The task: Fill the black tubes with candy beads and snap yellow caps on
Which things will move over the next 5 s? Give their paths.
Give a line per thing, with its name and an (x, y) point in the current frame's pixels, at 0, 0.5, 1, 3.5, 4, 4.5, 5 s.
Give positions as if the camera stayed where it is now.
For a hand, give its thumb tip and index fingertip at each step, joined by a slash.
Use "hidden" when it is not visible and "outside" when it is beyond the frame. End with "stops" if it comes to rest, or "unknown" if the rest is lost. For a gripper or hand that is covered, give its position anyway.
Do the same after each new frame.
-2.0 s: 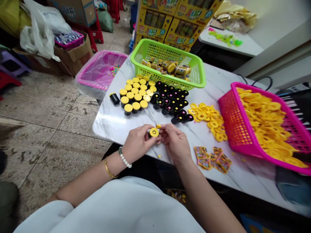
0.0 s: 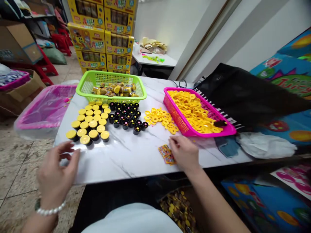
black tube: (144, 126) (144, 126) (144, 126) hidden hidden (118, 159) (118, 160)
left hand: (79, 148)/(73, 141) (126, 160)/(124, 161) (135, 145)/(135, 142) unknown
right hand: (172, 140)/(169, 140) (168, 127)/(169, 127) (149, 127)/(148, 120) unknown

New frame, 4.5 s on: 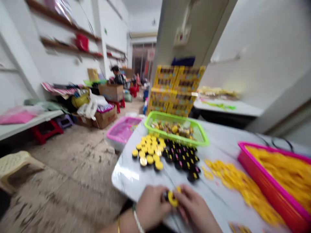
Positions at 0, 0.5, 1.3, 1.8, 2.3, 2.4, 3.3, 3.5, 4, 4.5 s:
black tube: (166, 196) (168, 197) (169, 200) (167, 200) (133, 164) (134, 163) (140, 160) stops
yellow cap: (173, 199) (170, 195) (172, 197) (170, 196) (135, 161) (135, 160) (139, 156) stops
black tube: (193, 177) (193, 177) (193, 177) (193, 177) (193, 177) (193, 177) (195, 178) (186, 191) (178, 195) (182, 194)
yellow cap: hidden hidden hidden hidden (209, 170) (207, 171) (205, 190) (202, 196) (183, 192) (184, 190)
left hand: (174, 205)/(172, 202) (171, 206)/(174, 199) (175, 206)/(175, 194) (175, 204)/(174, 193) (138, 166)/(135, 159) (140, 166)/(136, 155) (198, 187)/(192, 175) (187, 195)/(186, 190) (181, 199)/(183, 197) (185, 192)/(185, 201)
right hand: (172, 185)/(175, 198) (169, 186)/(176, 192) (178, 185)/(178, 198) (167, 192)/(172, 196) (202, 169)/(206, 170) (200, 171)/(205, 170) (203, 187)/(203, 189) (201, 196)/(201, 195) (181, 186)/(185, 191) (183, 185)/(188, 190)

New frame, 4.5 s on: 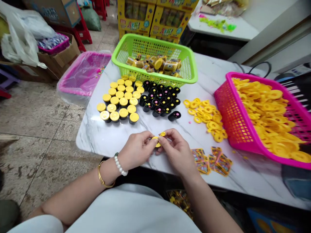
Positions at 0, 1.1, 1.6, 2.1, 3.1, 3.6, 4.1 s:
black tube: (155, 144) (126, 138) (119, 129) stops
yellow cap: (157, 142) (125, 134) (119, 125) stops
black tube: (175, 116) (175, 116) (175, 116) (175, 116) (173, 115) (144, 139) (146, 142)
left hand: (158, 141)/(157, 148) (132, 146)/(126, 149) (134, 151)/(131, 148) (148, 152)/(146, 150) (146, 151)/(144, 150) (150, 145)/(149, 136) (150, 150)/(147, 142)
right hand: (157, 137)/(161, 138) (128, 127)/(135, 131) (164, 122)/(166, 128) (199, 122)/(197, 124) (176, 119)/(178, 110) (157, 143)/(150, 137) (164, 140)/(158, 131)

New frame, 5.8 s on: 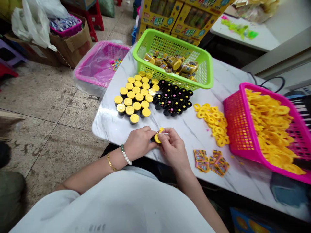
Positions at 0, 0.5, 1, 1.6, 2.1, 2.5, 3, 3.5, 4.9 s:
black tube: (154, 138) (158, 139) (158, 138) (154, 139) (156, 138) (147, 126) (141, 122) stops
yellow cap: (158, 138) (160, 138) (159, 137) (156, 137) (160, 138) (149, 122) (143, 120) stops
left hand: (159, 143)/(156, 138) (161, 133)/(158, 141) (160, 136)/(160, 141) (158, 144)/(160, 135) (160, 144)/(160, 138) (142, 136)/(138, 128) (147, 141)/(141, 142) (160, 145)/(158, 148) (165, 132)/(165, 129)
right hand: (159, 133)/(160, 133) (159, 132)/(158, 133) (160, 135)/(154, 131) (159, 138)/(154, 127) (157, 138)/(156, 132) (145, 120)/(154, 122) (218, 119)/(214, 120) (206, 105)/(201, 99) (174, 136)/(167, 127)

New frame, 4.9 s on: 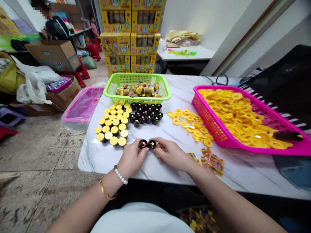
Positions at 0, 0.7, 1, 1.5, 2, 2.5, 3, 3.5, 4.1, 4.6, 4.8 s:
black tube: (143, 144) (136, 167) (136, 168) (137, 168) (135, 170) (133, 173) (133, 172) (125, 173) (109, 153) stops
yellow cap: (159, 151) (143, 173) (136, 167) (136, 167) (135, 168) (134, 171) (135, 170) (127, 169) (108, 150) stops
black tube: (152, 144) (148, 148) (148, 148) (148, 148) (148, 148) (148, 148) (148, 148) (148, 148) (148, 148) (143, 159) (139, 161)
yellow cap: hidden hidden hidden hidden hidden hidden hidden hidden (183, 123) (156, 155) (145, 165)
left hand: (146, 148)/(146, 144) (135, 170)/(137, 165) (135, 169)/(136, 166) (138, 171)/(136, 167) (133, 161)/(136, 171) (135, 175)/(137, 165) (137, 176)/(139, 173) (127, 172)/(129, 167) (130, 166)/(126, 157) (145, 164)/(144, 156) (140, 166)/(139, 159)
right hand: (155, 149)/(148, 142) (142, 171)/(145, 171) (133, 159)/(141, 163) (133, 158)/(141, 162) (134, 158)/(141, 162) (140, 160)/(141, 167) (129, 169)/(137, 166) (133, 175)/(136, 171) (181, 126)/(184, 121) (155, 154)/(152, 151) (144, 162)/(143, 153)

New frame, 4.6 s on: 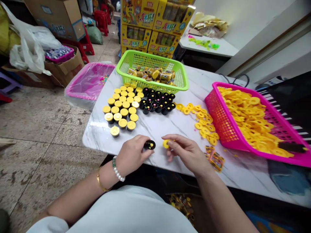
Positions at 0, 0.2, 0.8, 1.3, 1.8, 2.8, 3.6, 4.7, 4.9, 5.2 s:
black tube: (150, 145) (146, 147) (144, 147) (146, 148) (144, 149) (146, 152) (121, 137) (113, 130) stops
yellow cap: (166, 144) (154, 151) (146, 147) (147, 147) (146, 148) (145, 148) (120, 133) (112, 126) stops
black tube: hidden hidden hidden hidden hidden hidden hidden (165, 125) (162, 131) (162, 131)
left hand: (152, 150)/(152, 143) (147, 151)/(147, 144) (148, 152)/(146, 151) (147, 141)/(147, 149) (148, 152)/(149, 147) (149, 153)/(148, 152) (113, 135)/(108, 127) (157, 139)/(156, 123) (163, 135)/(162, 122) (165, 136)/(165, 130)
right hand: (167, 142)/(161, 139) (155, 148)/(152, 139) (144, 145)/(148, 144) (145, 143)/(149, 144) (155, 141)/(156, 141) (146, 150)/(153, 148) (115, 137)/(126, 139) (166, 129)/(166, 127) (172, 117)/(174, 117) (177, 107)/(178, 104)

